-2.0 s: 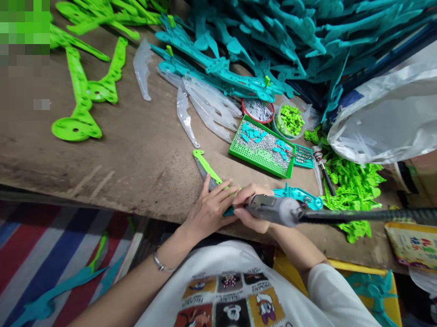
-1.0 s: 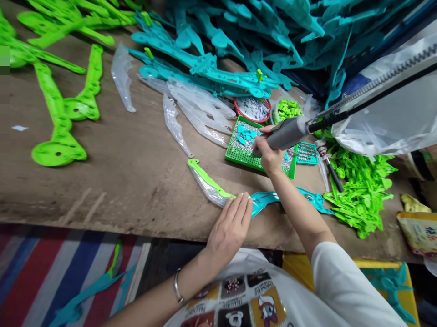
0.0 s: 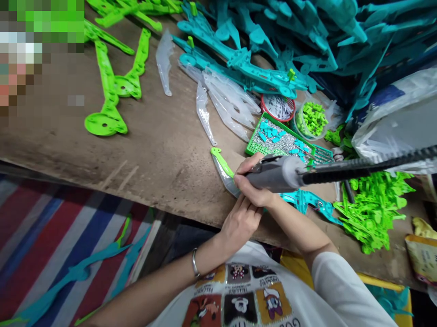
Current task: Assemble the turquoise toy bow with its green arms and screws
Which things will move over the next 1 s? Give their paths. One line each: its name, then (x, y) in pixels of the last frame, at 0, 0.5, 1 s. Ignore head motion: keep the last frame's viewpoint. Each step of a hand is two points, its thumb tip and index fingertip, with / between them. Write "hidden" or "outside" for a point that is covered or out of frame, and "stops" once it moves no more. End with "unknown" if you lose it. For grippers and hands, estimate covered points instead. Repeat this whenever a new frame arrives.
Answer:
grey electric screwdriver: (277, 175) (351, 155) (323, 147)
left hand: (256, 211)/(262, 203) (265, 211)/(267, 193) (274, 172)/(264, 157)
right hand: (234, 177)/(240, 175) (298, 149)/(303, 139) (297, 139)/(302, 136)

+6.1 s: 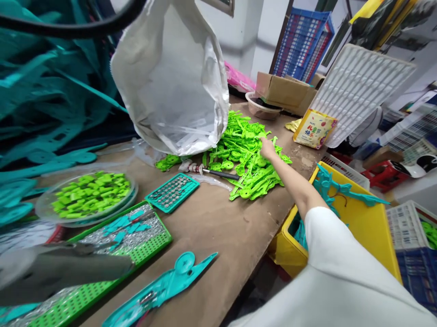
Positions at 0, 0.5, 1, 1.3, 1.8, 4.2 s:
turquoise toy bow body: (140, 301) (140, 301) outside outside outside (194, 284)
green bow arm with round end: hidden hidden (227, 205) (209, 229) (209, 229) (201, 240)
right hand: (256, 144)/(257, 139) (273, 124)/(271, 123) (244, 159)/(237, 164) (213, 192)/(214, 190) (202, 196)/(208, 194) (273, 187)/(268, 188)

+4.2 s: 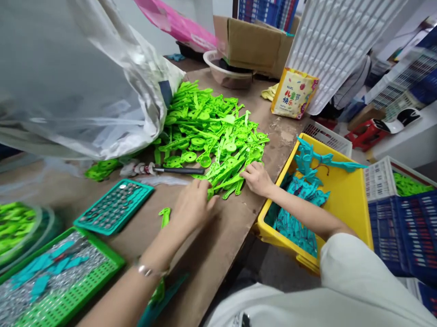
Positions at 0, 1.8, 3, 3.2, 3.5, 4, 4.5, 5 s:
bunch of green bow arms: hidden (207, 175) (184, 187) (170, 194) (172, 172) (172, 164) (171, 155) (171, 155)
bunch of green bow arms: hidden hidden hidden hidden hidden (239, 181) (260, 175) (257, 174)
green bow arm with round end: hidden hidden hidden hidden hidden hidden (227, 170) (178, 137)
left hand: (214, 197)/(210, 192) (200, 192)/(189, 189) (211, 195)/(198, 165) (167, 169)/(179, 166) (195, 165)/(189, 167) unknown
right hand: (246, 176)/(242, 176) (233, 161)/(227, 158) (186, 185)/(187, 185) (188, 176)/(181, 178) (179, 158)/(171, 157) (252, 174)/(238, 175) (258, 177)/(252, 176) (259, 174)/(252, 176)

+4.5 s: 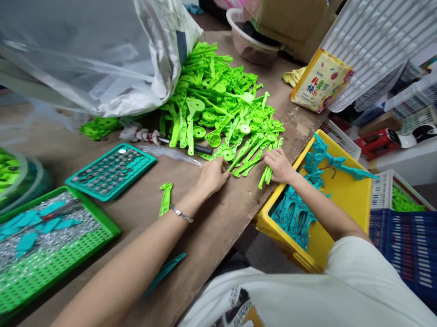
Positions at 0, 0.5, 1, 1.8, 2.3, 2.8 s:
bunch of green bow arms: (270, 165) (266, 164) (268, 162) (270, 154) (249, 155) (256, 151)
green bow arm with round end: (240, 154) (196, 104) (196, 119) (196, 119) (196, 119) hidden
green bow arm with round end: hidden hidden hidden (247, 150) (243, 169) (182, 122)
left hand: (231, 173)/(228, 168) (187, 140)/(186, 135) (200, 143)/(195, 138) (253, 168)/(255, 165) (235, 200)/(235, 191) (168, 145)/(171, 129)
right hand: (267, 167)/(261, 165) (269, 165)/(261, 165) (269, 163)/(258, 161) (275, 155)/(264, 150) (251, 157)/(243, 154) (258, 154)/(250, 150)

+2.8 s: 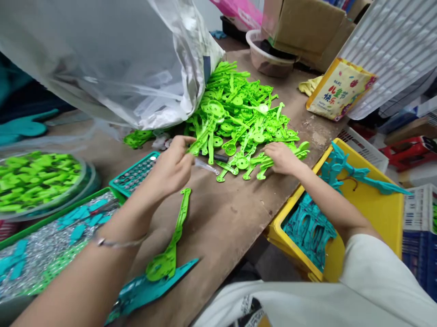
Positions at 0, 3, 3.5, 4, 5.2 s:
bunch of green bow arms: (270, 160) (296, 152) (282, 165) (278, 143) (279, 174)
green bow arm with round end: hidden (234, 131) (218, 126) (204, 122) (183, 160)
left hand: (190, 154)/(194, 140) (246, 169)/(243, 164) unknown
right hand: (271, 163)/(264, 158) (293, 156)/(285, 154) (278, 170)/(270, 170) (269, 151)/(269, 145) (287, 178)/(265, 159)

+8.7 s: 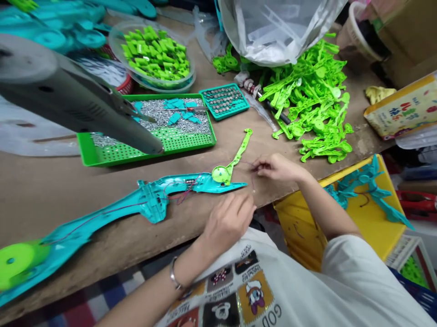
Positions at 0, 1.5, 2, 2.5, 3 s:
green bow arm with round end: (236, 160) (221, 186) (227, 176) (225, 181) (222, 181)
thin red wire: (246, 171) (218, 167) (217, 173) (209, 176) (199, 178)
left hand: (248, 205)/(252, 196) (228, 180)/(226, 177) (230, 190)/(226, 183) (225, 192)/(233, 179) (222, 191)/(233, 177)
right hand: (258, 172)/(252, 170) (226, 174)/(225, 164) (229, 175)/(223, 167) (229, 175)/(223, 171) (229, 172)/(226, 174)

